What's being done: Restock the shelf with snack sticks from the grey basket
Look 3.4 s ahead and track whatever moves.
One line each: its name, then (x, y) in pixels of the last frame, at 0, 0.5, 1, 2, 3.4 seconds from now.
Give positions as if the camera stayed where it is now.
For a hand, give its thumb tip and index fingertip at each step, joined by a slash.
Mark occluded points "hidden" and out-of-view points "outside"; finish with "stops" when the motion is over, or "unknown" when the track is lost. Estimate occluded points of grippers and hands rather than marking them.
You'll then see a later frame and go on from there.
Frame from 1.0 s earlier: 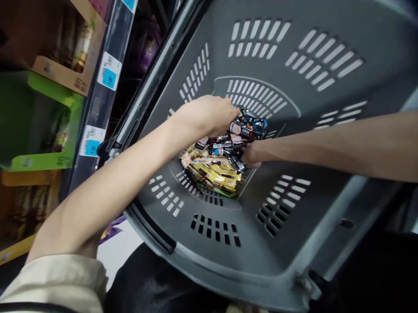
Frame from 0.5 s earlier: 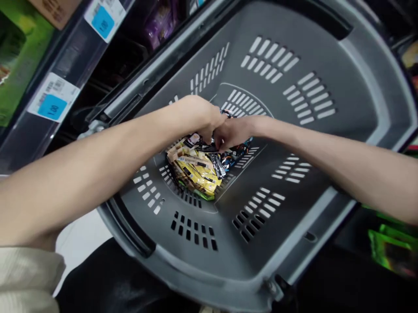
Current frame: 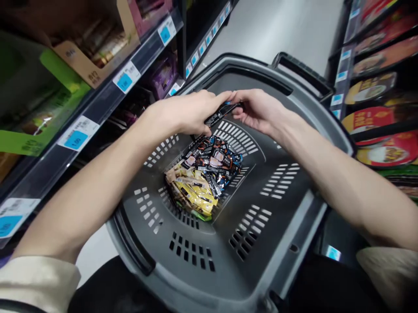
black and blue snack stick packet: (220, 114) (231, 72) (230, 75) (228, 76) (236, 59)
left hand: (216, 128)/(227, 92) (215, 98)/(232, 68) (224, 99)/(220, 78) (224, 100)/(216, 79) (222, 100)/(224, 77)
right hand: (223, 98)/(229, 98) (257, 40)/(232, 79) (226, 78)/(237, 84) (231, 81)/(229, 84) (233, 73)/(234, 72)

